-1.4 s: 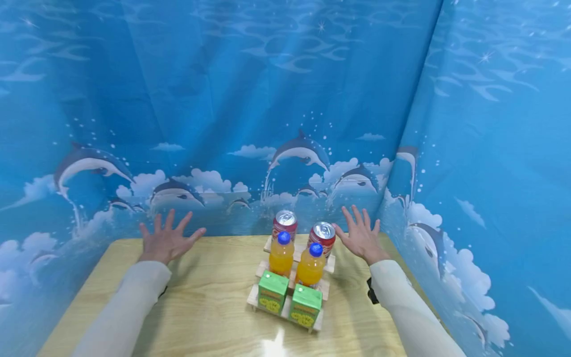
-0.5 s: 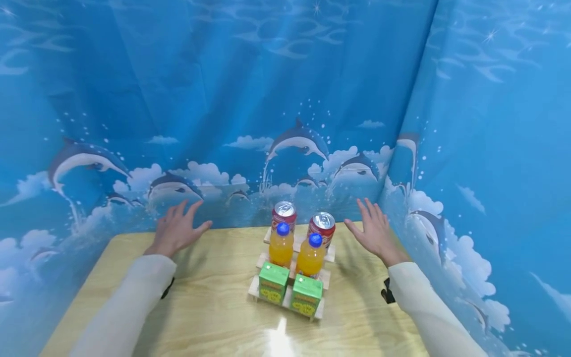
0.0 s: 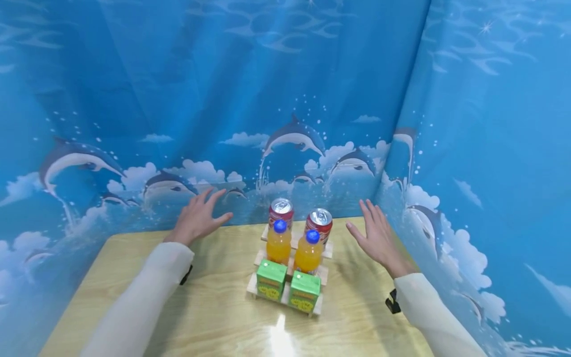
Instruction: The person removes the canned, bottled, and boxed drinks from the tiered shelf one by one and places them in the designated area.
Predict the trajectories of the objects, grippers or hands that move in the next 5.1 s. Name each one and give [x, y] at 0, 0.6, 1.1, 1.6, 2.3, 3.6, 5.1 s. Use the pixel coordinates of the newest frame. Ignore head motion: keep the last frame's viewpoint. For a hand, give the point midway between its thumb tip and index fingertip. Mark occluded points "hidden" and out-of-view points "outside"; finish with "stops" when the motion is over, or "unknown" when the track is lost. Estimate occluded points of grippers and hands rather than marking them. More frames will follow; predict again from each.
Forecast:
red cola can: [280, 213] [280, 213] [280, 213] [280, 213] [281, 213] [269, 206] [199, 223]
left hand: [227, 202] [249, 198] [265, 197] [275, 199] [283, 206] [270, 198] [199, 209]
right hand: [354, 212] [354, 222] [353, 234] [345, 248] [328, 265] [326, 261] [328, 259]

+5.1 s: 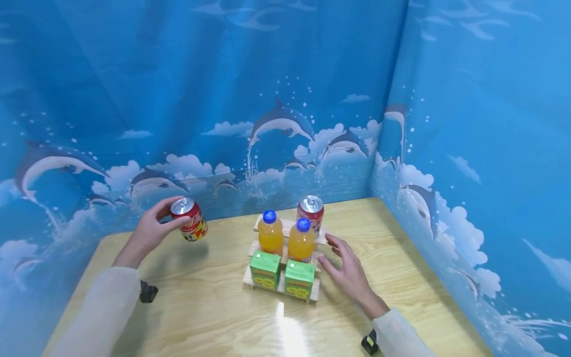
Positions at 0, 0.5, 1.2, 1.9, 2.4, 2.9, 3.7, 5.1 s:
red cola can: [189, 219] [175, 227] [159, 235] [148, 244] [149, 249] [150, 252] stops
left hand: [186, 206] [170, 214] [151, 222] [141, 230] [142, 235] [141, 238] [141, 242] [187, 200]
right hand: [322, 247] [321, 250] [317, 262] stops

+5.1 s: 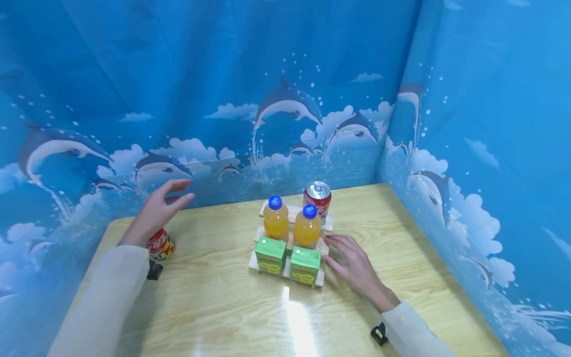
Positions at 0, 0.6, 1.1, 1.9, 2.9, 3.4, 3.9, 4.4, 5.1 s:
red cola can: [317, 198] [317, 198] [317, 198] [317, 198] [317, 198] [317, 199] [317, 199] [316, 198] [311, 188]
left hand: [191, 187] [226, 171] [250, 166] [286, 170] [316, 188] [317, 194] [320, 195] [320, 195] [314, 179]

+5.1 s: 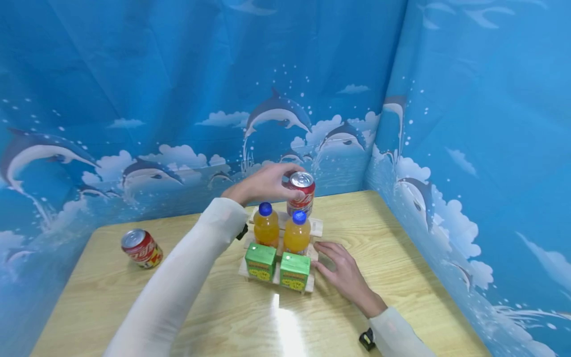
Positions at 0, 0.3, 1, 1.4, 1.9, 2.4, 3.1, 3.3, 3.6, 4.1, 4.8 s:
red cola can: [301, 193] [289, 189] [245, 186] [224, 191] [205, 204] [193, 216] [182, 231] [180, 236] [177, 242] [176, 242] [171, 238]
left hand: [304, 184] [293, 179] [250, 176] [229, 181] [208, 193] [196, 207] [184, 224] [183, 229] [181, 235] [179, 237] [181, 232]

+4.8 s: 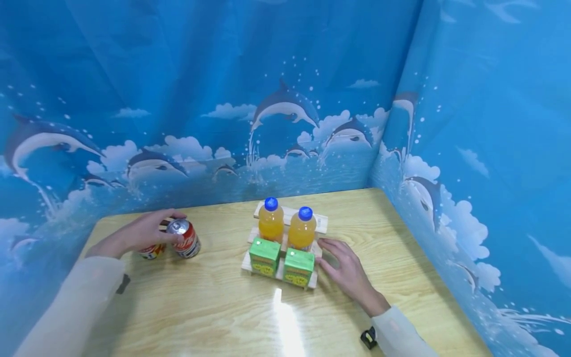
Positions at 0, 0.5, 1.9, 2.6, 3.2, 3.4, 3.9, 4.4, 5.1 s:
orange drink bottle with blue cap: [271, 220] [271, 220] [271, 220] [271, 220] [270, 220] [270, 219] [261, 212] [245, 212] [228, 223]
left hand: [185, 226] [190, 211] [248, 197] [274, 210] [275, 216] [274, 215] [266, 205] [248, 203] [231, 215]

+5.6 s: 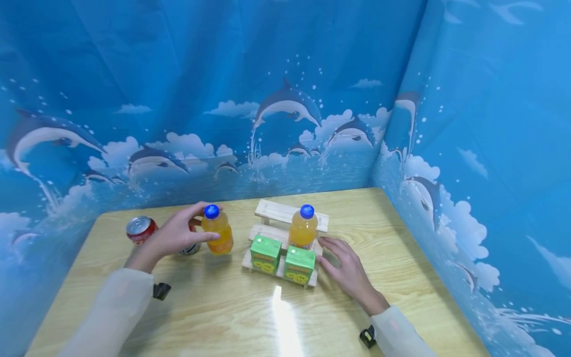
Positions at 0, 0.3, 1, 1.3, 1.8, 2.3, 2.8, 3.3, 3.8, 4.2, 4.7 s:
orange drink bottle with blue cap: [216, 230] [206, 234] [174, 245] [162, 248] [143, 257] [123, 266] [115, 271] stops
left hand: [219, 221] [208, 224] [173, 233] [162, 236] [138, 243] [119, 250] [112, 255] [111, 255] [114, 236] [136, 222] [169, 211]

